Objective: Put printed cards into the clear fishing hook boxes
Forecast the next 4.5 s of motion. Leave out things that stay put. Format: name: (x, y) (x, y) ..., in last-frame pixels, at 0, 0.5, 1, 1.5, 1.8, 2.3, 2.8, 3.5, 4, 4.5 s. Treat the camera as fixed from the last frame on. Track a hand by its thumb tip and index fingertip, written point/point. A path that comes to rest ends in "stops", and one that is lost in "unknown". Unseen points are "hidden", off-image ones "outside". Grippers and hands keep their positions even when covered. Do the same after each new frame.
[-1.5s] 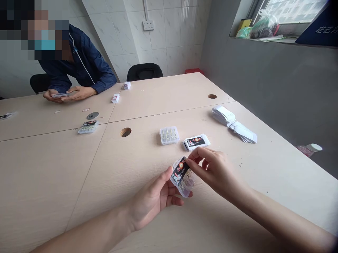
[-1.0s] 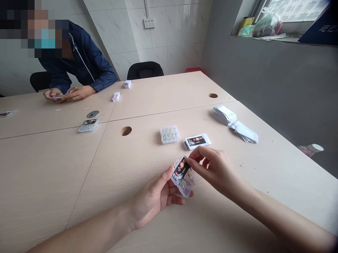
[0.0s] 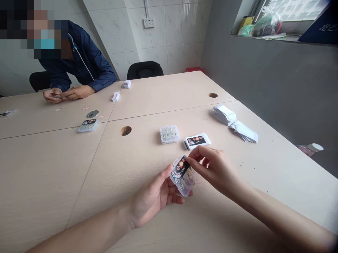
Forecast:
clear fishing hook box: (182, 176) (182, 176) (182, 176) (182, 176) (182, 176) (181, 175) (181, 175) (181, 176) (180, 163) (179, 164)
black printed label: (180, 168) (180, 168) (179, 167) (178, 167) (178, 166) (177, 167) (177, 167) (177, 168) (177, 156) (177, 157)
left hand: (171, 165)/(190, 174) (172, 164)/(190, 174) (171, 163)/(190, 170) (171, 163)/(190, 172) (171, 163)/(189, 171) (171, 163)/(190, 171) (170, 163)/(189, 170) (169, 162)/(188, 168) (175, 168)/(184, 161) (173, 163)/(182, 160)
right hand: (190, 160)/(190, 164) (190, 160)/(190, 164) (192, 160)/(190, 165) (192, 161)/(191, 165) (192, 161)/(190, 164) (192, 162)/(191, 165) (192, 161)/(191, 165) (189, 159)/(189, 165) (190, 152)/(191, 158) (190, 153)/(190, 158)

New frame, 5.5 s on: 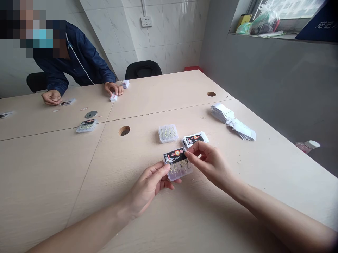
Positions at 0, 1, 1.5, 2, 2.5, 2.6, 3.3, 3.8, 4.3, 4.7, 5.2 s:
clear fishing hook box: (177, 164) (177, 164) (154, 138) (110, 128) (84, 126) stops
black printed label: (175, 156) (175, 156) (152, 133) (109, 123) (83, 123) stops
clear fishing hook box: (168, 132) (168, 132) (168, 132) (168, 132) (168, 132) (168, 132) (168, 132) (169, 133) (168, 169) (178, 185) (174, 183)
left hand: (170, 164)/(181, 161) (169, 164)/(180, 161) (153, 146)/(158, 140) (104, 132)/(108, 129) (73, 127)/(72, 127) unknown
right hand: (187, 152)/(190, 159) (188, 151)/(191, 157) (189, 154)/(188, 159) (178, 171)/(178, 174) (178, 171)/(177, 173) (179, 172)/(177, 174) (182, 173)/(179, 176) (183, 175)/(180, 178) (202, 147)/(199, 148) (199, 149)/(194, 132) (196, 145)/(192, 132)

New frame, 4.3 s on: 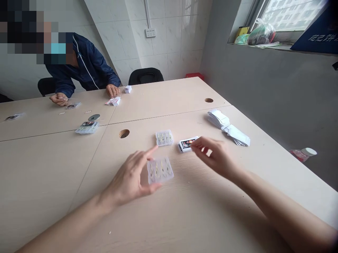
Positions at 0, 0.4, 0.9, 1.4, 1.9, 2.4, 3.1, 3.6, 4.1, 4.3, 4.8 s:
clear fishing hook box: (160, 170) (168, 185) (163, 183) stops
black printed label with white backing: (189, 143) (189, 143) (190, 142) (190, 143) (187, 145) (167, 170) (166, 163) (161, 162) (164, 166) stops
left hand: (160, 180)/(158, 146) (171, 206)/(171, 164) (165, 195)/(166, 161) (167, 195)/(166, 161) (167, 195)/(169, 163) (158, 181)/(160, 189) (154, 173)/(150, 181) (155, 170)/(153, 179) (158, 174)/(157, 184) stops
right hand: (195, 151)/(192, 152) (194, 153)/(189, 136) (191, 149)/(188, 137) (194, 150)/(188, 142) (192, 150)/(189, 151) (177, 186)/(161, 189) (175, 158)/(173, 153) (175, 166)/(171, 163) (165, 179)/(163, 185) (165, 178)/(165, 185) (167, 179)/(169, 186)

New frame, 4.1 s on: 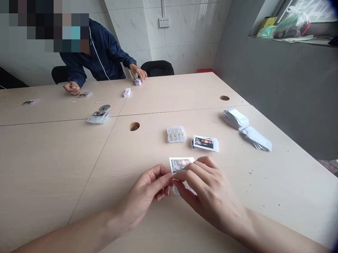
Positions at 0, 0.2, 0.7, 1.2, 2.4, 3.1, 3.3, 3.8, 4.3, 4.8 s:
black printed label with white backing: (181, 165) (181, 166) (181, 165) (177, 167) (173, 169) (175, 166) (177, 164) stops
left hand: (173, 173)/(171, 183) (173, 173)/(171, 184) (173, 173)/(171, 183) (172, 178)/(168, 186) (172, 181)/(168, 188) (173, 175)/(171, 181) (172, 176)/(171, 181) (172, 175)/(170, 182) (172, 177)/(170, 183) (169, 173)/(167, 179)
right hand: (182, 179)/(179, 185) (182, 178)/(180, 185) (184, 179)/(186, 187) (180, 178)/(177, 178) (185, 179)/(178, 182) (184, 179)/(179, 184) (184, 179)/(178, 183) (181, 180)/(178, 180) (182, 176)/(179, 181) (190, 166)/(189, 169)

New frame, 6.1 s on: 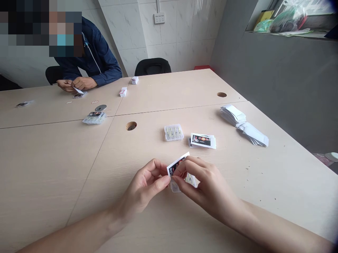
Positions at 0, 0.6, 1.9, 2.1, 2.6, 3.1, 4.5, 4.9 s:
left hand: (170, 175)/(171, 178) (168, 173)/(165, 181) (168, 174)/(165, 182) (167, 174)/(165, 182) (167, 172)/(164, 181) (166, 171)/(162, 180) (166, 170)/(168, 174) (168, 170)/(174, 164)
right hand: (179, 179)/(178, 184) (174, 181)/(176, 180) (182, 178)/(180, 182) (183, 178)/(180, 182) (181, 175)/(179, 179) (181, 174)/(179, 178) (181, 171)/(180, 176) (179, 174)/(179, 178)

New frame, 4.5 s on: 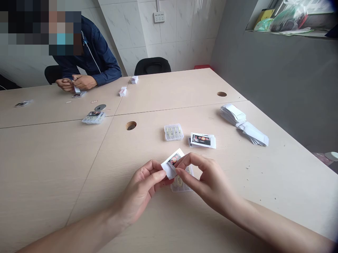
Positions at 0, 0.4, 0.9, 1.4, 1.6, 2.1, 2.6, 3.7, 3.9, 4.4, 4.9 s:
left hand: (166, 169)/(168, 174) (168, 170)/(174, 164) (165, 168)/(160, 178) (164, 168)/(158, 177) stops
right hand: (180, 171)/(180, 176) (179, 173)/(179, 178) (179, 173)/(178, 177) (179, 173)/(179, 178) (179, 170)/(180, 177) (179, 169)/(182, 176) (180, 169)/(183, 176) (181, 163)/(183, 170) (181, 162)/(183, 169) (182, 161)/(183, 168) (183, 159)/(185, 168)

